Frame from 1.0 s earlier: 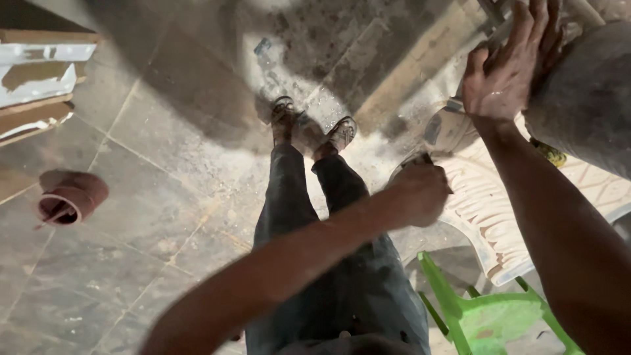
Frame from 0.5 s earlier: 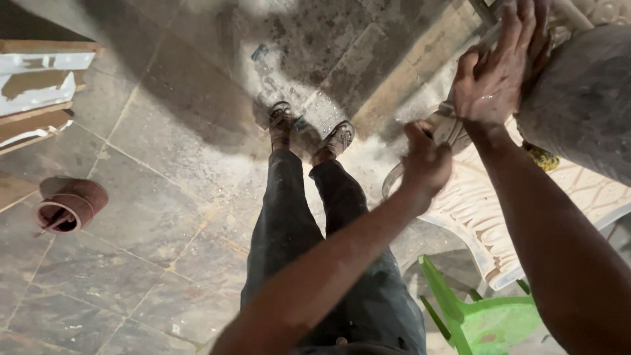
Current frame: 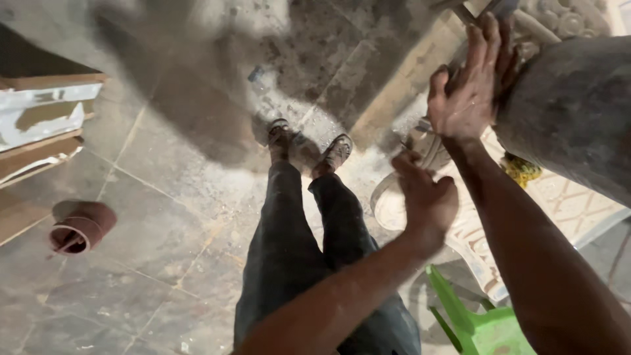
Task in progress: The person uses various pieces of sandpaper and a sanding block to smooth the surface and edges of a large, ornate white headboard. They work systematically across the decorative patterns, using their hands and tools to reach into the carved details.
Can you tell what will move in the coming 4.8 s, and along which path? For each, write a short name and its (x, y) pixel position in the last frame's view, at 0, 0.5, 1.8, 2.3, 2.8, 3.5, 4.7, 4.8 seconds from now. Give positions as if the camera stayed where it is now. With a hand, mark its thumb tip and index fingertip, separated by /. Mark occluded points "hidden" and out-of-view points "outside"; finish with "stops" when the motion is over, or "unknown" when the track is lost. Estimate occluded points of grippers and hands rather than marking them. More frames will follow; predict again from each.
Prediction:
dark piece of sandpaper: (409, 153) (408, 143) (418, 158) (422, 177) (420, 131) (399, 151) (410, 148) (427, 152)
left hand: (442, 180)/(419, 155) (431, 159)/(399, 131) (432, 162)/(409, 134) (440, 181)/(411, 148) (432, 145)/(416, 119) (409, 154)/(392, 123) (435, 151)/(400, 137) (445, 159)/(409, 141)
right hand: (442, 64)/(476, 20) (445, 63)/(479, 21) (450, 58)/(497, 23) (452, 59)/(503, 27) (453, 61)/(509, 26) (453, 74)/(498, 31) (460, 61)/(508, 21) (454, 69)/(487, 14)

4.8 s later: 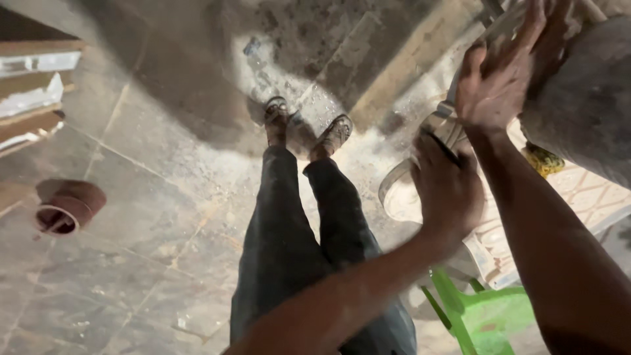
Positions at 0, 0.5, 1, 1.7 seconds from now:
dark piece of sandpaper: (442, 147) (424, 140) (442, 176) (434, 135)
left hand: (462, 156)/(422, 134) (451, 146)/(414, 124) (448, 192)/(437, 182) (456, 141)/(422, 124)
right hand: (482, 56)/outside (479, 59)/(541, 7) (477, 68)/(534, 14) (490, 59)/(552, 14)

